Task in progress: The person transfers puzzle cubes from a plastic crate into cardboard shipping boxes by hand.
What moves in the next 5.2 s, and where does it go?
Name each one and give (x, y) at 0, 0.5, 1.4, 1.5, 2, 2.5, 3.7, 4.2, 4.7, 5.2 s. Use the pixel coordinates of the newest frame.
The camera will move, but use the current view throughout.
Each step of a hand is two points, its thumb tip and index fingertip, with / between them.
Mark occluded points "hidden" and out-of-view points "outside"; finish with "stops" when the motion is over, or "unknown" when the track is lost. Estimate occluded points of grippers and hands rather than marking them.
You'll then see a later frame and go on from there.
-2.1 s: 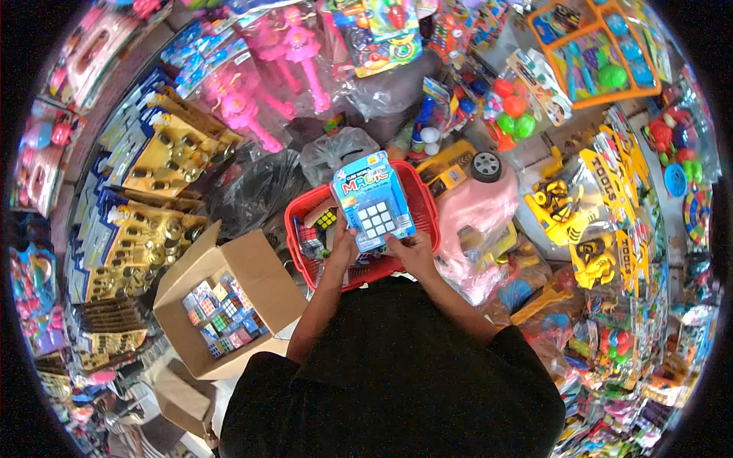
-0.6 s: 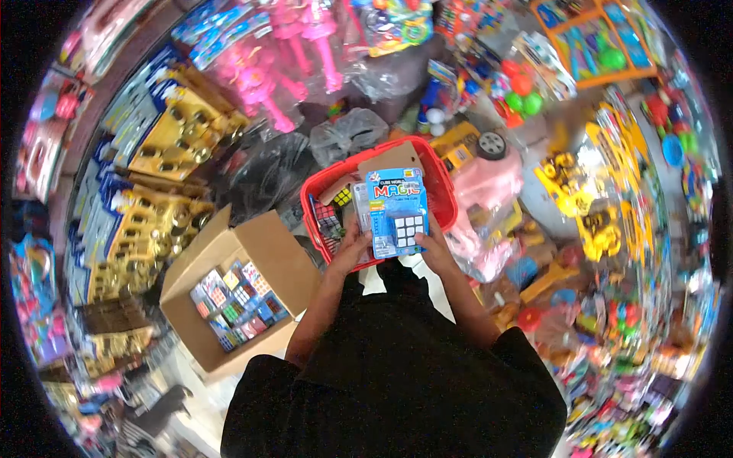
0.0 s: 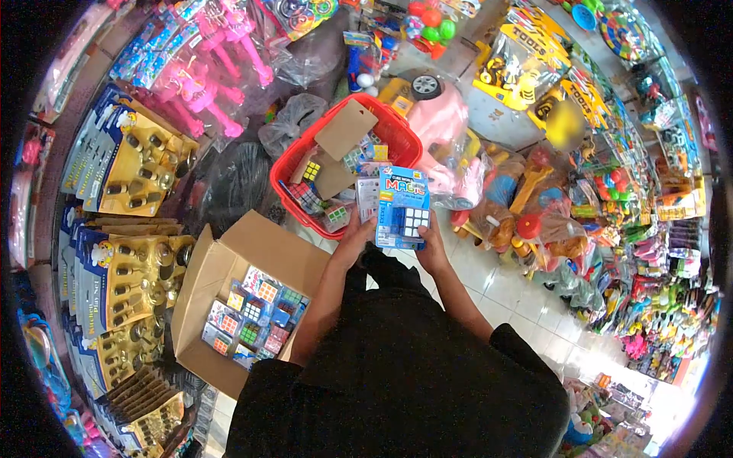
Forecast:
blue Magic pack with white-faced cube: (402, 208) (423, 243) (398, 308) (393, 312) (340, 320) (257, 301) (245, 274) (268, 291) (269, 295) (273, 294)
small white-carded cube pack: (368, 198) (392, 230) (365, 301) (360, 304) (300, 313) hidden hidden (232, 295) (234, 285) (241, 275)
left hand: (372, 217)/(370, 202) (393, 249)/(393, 232) (367, 326)/(366, 306) (361, 332)/(360, 310) (301, 343)/(301, 320) (226, 322)/(238, 310) (220, 293)/(231, 288) (216, 300)/(217, 293) (234, 290)/(223, 284) (231, 297)/(225, 288)
right hand: (422, 226)/(416, 205) (437, 272)/(438, 250) (408, 347)/(411, 322) (403, 350)/(405, 325) (342, 368)/(345, 338) (249, 343)/(254, 319) (234, 289)/(231, 287) (261, 297)/(261, 289) (261, 311)/(268, 294) (267, 307)/(274, 285)

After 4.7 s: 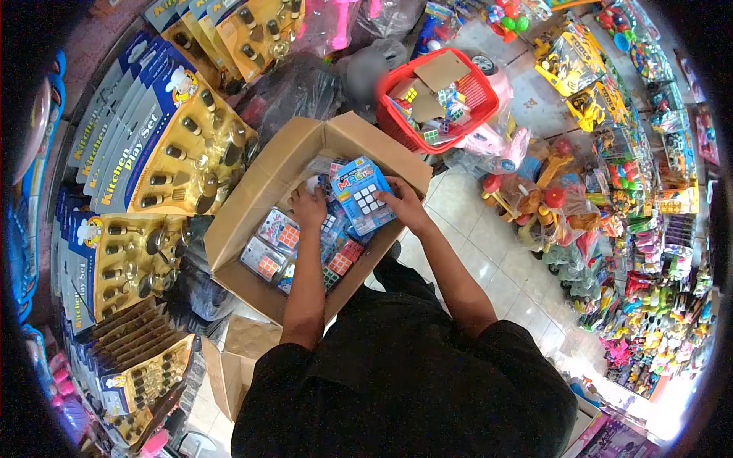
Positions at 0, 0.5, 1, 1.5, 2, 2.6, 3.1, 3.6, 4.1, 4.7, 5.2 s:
blue Magic pack with white-faced cube: (363, 195) (355, 202) (343, 208) (332, 208) stops
blue Magic pack with blue-faced cube: (442, 71) (442, 71) (442, 71) (442, 71) (442, 71) (442, 71) (442, 70) (443, 66) (413, 94) (413, 110) (424, 103)
small clear pack with green-faced cube: hidden hidden hidden hidden hidden hidden hidden hidden (463, 85) (451, 94) (468, 71)
left hand: (318, 188)/(302, 182) (313, 194)/(304, 186) (340, 231)/(329, 226) (473, 229)/(469, 218) (443, 236)/(430, 232) (468, 169)/(459, 171) (462, 83)/(453, 76) (460, 75)/(452, 64) (428, 88)/(424, 87) (423, 104)/(413, 100) (451, 92)/(432, 92)
right hand: (377, 195)/(380, 183) (367, 202)/(374, 182) (360, 214)/(359, 191) (447, 232)/(447, 223) (475, 241)/(468, 246) (487, 169)/(480, 168) (478, 80)/(475, 66) (471, 68)/(463, 56) (463, 79)/(457, 68) (448, 99)/(448, 88) (474, 71)/(462, 61)

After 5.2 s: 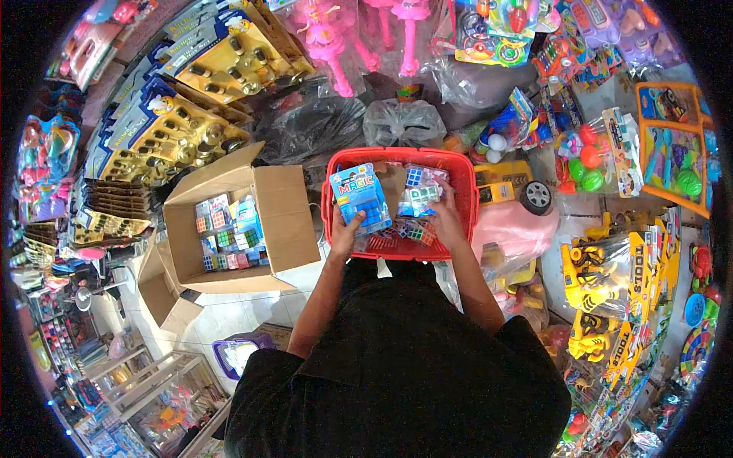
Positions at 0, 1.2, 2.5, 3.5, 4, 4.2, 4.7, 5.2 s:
blue Magic pack with blue-faced cube: (360, 199) (352, 193) (339, 201) (358, 186) (350, 189) (346, 197) (335, 212) (283, 230)
small clear pack with green-faced cube: (421, 198) (353, 214) (340, 217) hidden hidden hidden hidden hidden
blue Magic pack with red, white and green cube: (392, 188) (392, 188) (430, 166) (386, 198) (373, 207) (371, 208) (357, 229) (319, 240)
left hand: (363, 211)/(352, 197) (330, 224)/(344, 201) (319, 231)/(327, 205) (354, 218)/(348, 190) (352, 219)/(342, 197) (351, 222)/(336, 201) (342, 239)/(332, 217) (293, 264)/(255, 244)
right hand: (430, 203)/(438, 181) (401, 197)/(409, 191) (456, 180)/(448, 175) (389, 227)/(402, 193) (385, 224)/(399, 200) (373, 239)/(389, 194) (366, 242)/(368, 206) (306, 278)/(307, 223)

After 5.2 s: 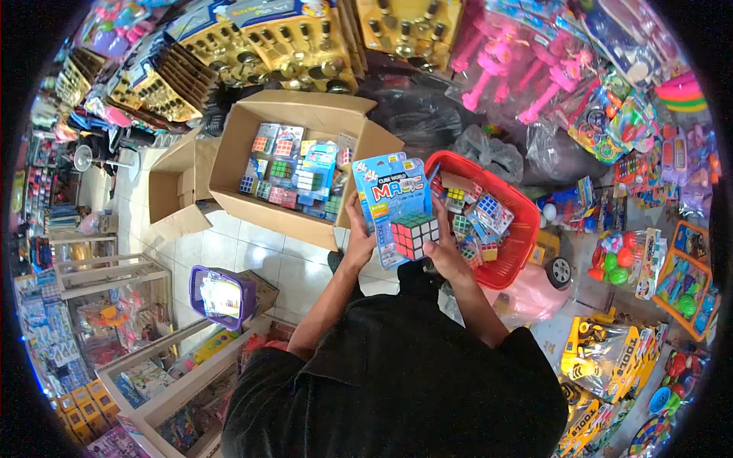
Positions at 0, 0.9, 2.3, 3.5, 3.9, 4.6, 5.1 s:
blue Magic pack with blue-faced cube: (383, 190) (275, 181) (261, 152) (257, 151) (256, 151) (259, 144) (259, 144)
small clear pack with green-faced cube: hidden (256, 197) hidden (250, 180) (243, 182) stops
blue Magic pack with red, white and green cube: (403, 218) (296, 190) (286, 147) (306, 170) (297, 183) (268, 178) (270, 176)
left hand: (395, 226)/(358, 187) (253, 206)/(243, 180) (257, 154)/(256, 145) (241, 185)/(240, 170) (232, 177)/(235, 178) (223, 167)/(224, 153) (285, 249)/(290, 249)
right hand: (426, 245)/(431, 196) (275, 201)/(274, 189) (260, 140)/(261, 139) (276, 170)/(296, 168) (260, 184)/(286, 171) (251, 177)/(260, 168) (303, 287)/(307, 278)

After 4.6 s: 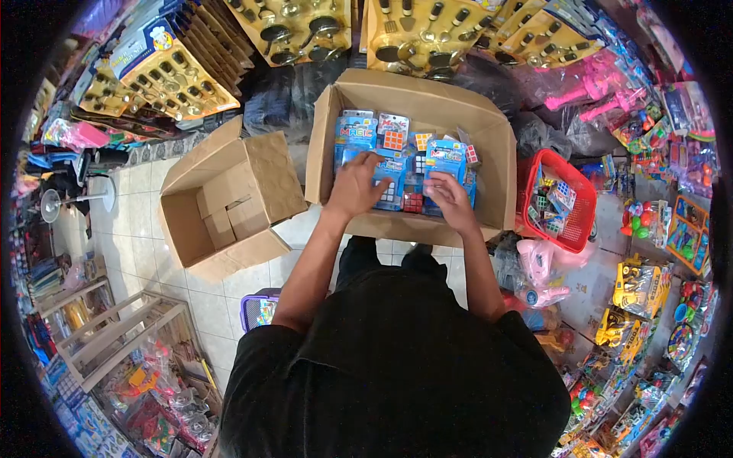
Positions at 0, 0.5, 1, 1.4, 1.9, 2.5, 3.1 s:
small white Magic pack with red and green cube: hidden hidden (536, 217) (536, 217) (536, 217) (554, 213) (547, 192)
left hand: (386, 180)/(382, 160) (468, 263)/(465, 261) (460, 290)/(453, 281) (478, 287)/(473, 282) (551, 230)/(556, 222) (563, 214)/(563, 198) (561, 206)/(553, 192)
right hand: (428, 191)/(430, 177) (471, 292)/(465, 282) (473, 316)/(459, 315) (475, 309)/(466, 308) (563, 252)/(564, 245) (571, 221)/(566, 220) (536, 221)/(538, 204)

